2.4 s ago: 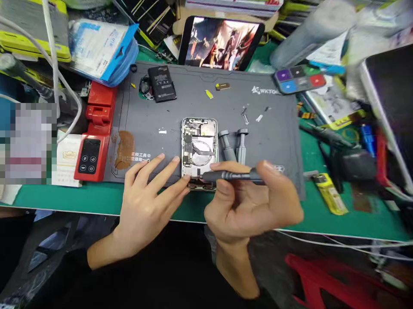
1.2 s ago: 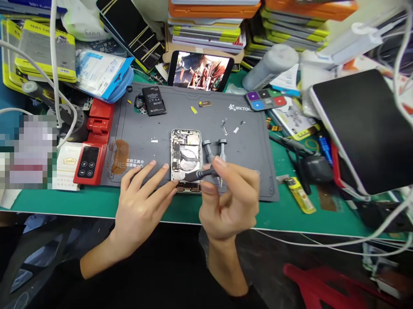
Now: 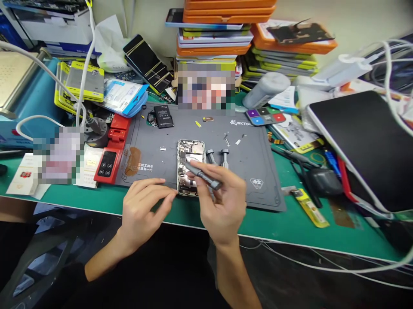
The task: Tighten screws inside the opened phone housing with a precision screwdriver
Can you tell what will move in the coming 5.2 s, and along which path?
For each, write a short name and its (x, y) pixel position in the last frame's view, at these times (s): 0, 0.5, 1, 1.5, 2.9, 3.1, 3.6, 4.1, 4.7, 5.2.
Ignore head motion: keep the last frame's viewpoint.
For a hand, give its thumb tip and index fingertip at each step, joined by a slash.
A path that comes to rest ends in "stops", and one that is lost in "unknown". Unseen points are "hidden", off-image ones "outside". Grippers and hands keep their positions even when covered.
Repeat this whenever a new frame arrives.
gray precision screwdriver: (202, 175) (201, 177) (214, 176) (212, 177) (240, 177) (215, 184) (204, 180) (204, 177) (198, 181) (194, 182)
left hand: (172, 191)/(176, 194) (161, 187)/(167, 193) (179, 197)/(182, 193) (176, 194)/(180, 194) (177, 196)/(181, 195) (164, 189)/(165, 209) (163, 189)/(167, 208) (164, 189)/(168, 208) (167, 191)/(170, 208) (150, 160)/(151, 153)
right hand: (195, 184)/(206, 166) (197, 186)/(204, 167) (205, 184)/(227, 154) (205, 185)/(228, 154) (231, 183)/(274, 155) (195, 187)/(241, 170) (191, 186)/(215, 162) (195, 186)/(219, 164) (197, 185)/(210, 168) (197, 183)/(196, 172)

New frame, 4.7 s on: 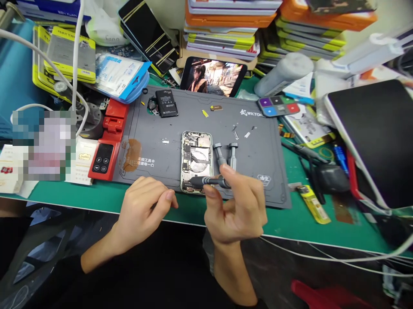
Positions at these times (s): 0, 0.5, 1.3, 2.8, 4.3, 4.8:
gray precision screwdriver: (209, 181) (204, 181) (214, 181) (284, 200) (217, 167) (180, 155)
small silver metal bracket: (166, 142) (166, 142) hidden (190, 172) hidden hidden
left hand: (171, 191)/(174, 208) (150, 154)/(151, 146) (160, 142)/(159, 143) (186, 172)/(186, 172) (173, 169)/(176, 177) (168, 174)/(163, 186)
right hand: (205, 184)/(228, 168) (205, 182)/(208, 172) (201, 186)/(227, 171) (251, 199)/(372, 199) (209, 180)/(222, 179) (186, 167)/(181, 166)

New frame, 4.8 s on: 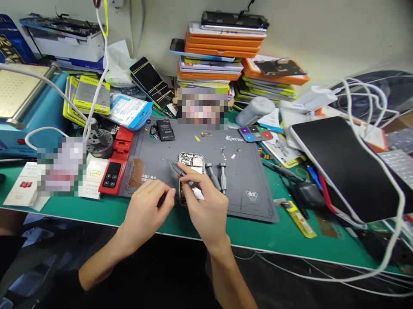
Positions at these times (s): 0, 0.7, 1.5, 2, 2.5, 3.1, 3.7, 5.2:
gray precision screwdriver: (181, 173) (218, 185) (217, 184) (216, 185) (216, 185) (216, 185) (217, 186) (211, 179)
left hand: (172, 189)/(168, 200) (187, 202)/(192, 196) (185, 199)/(192, 195) (184, 201)/(193, 197) (184, 201)/(193, 198) (187, 204)/(195, 200) (189, 203)/(194, 200) (178, 193)/(185, 186)
right hand: (186, 183)/(182, 183) (212, 186)/(232, 163) (212, 187)/(228, 165) (212, 187)/(226, 164) (211, 187)/(226, 166) (214, 187)/(227, 165) (214, 185)/(224, 166) (202, 189)/(229, 166)

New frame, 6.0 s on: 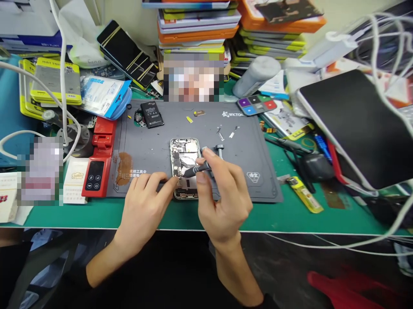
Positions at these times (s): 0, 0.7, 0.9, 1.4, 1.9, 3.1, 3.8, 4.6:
gray precision screwdriver: (196, 170) (191, 162) (182, 162) (172, 164) (212, 171) (207, 175) (221, 175) (213, 175)
left hand: (171, 186)/(176, 179) (172, 186)/(174, 181) (170, 186)/(170, 186) (165, 185)/(166, 189) (174, 193)/(176, 188) (173, 193)/(177, 193) (175, 194)/(174, 173) (178, 194)/(180, 190)
right hand: (197, 175)/(202, 155) (190, 170)/(185, 158) (181, 167)/(170, 157) (174, 170)/(163, 162) (203, 175)/(221, 146) (200, 180)/(213, 149) (230, 171)/(234, 145) (195, 179)/(230, 160)

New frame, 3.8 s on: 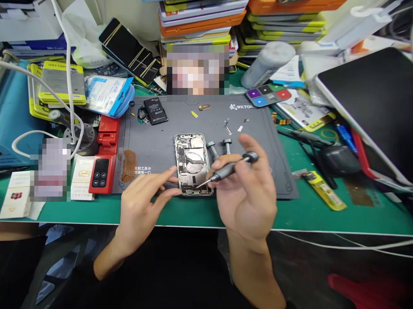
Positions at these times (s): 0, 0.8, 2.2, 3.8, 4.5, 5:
gray precision screwdriver: (227, 170) (218, 170) (189, 168) (291, 169) (288, 161) (285, 163)
left hand: (179, 189)/(178, 169) (182, 190)/(184, 186) (182, 189)/(183, 187) (181, 187)/(181, 187) (173, 181)/(162, 200) (177, 184)/(166, 202)
right hand: (237, 165)/(240, 138) (200, 175)/(235, 152) (193, 174)/(189, 150) (275, 170)/(359, 134) (280, 159)/(289, 154) (279, 161)/(284, 151)

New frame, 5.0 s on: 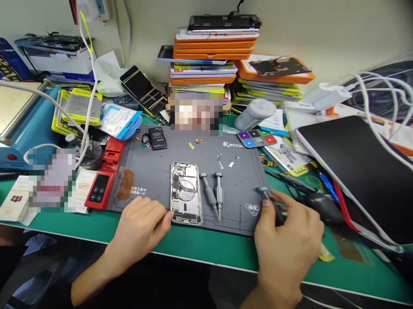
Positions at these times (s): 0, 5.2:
gray precision screwdriver: (273, 204) (293, 220)
right hand: (267, 202)/(273, 193) (295, 279)/(272, 286)

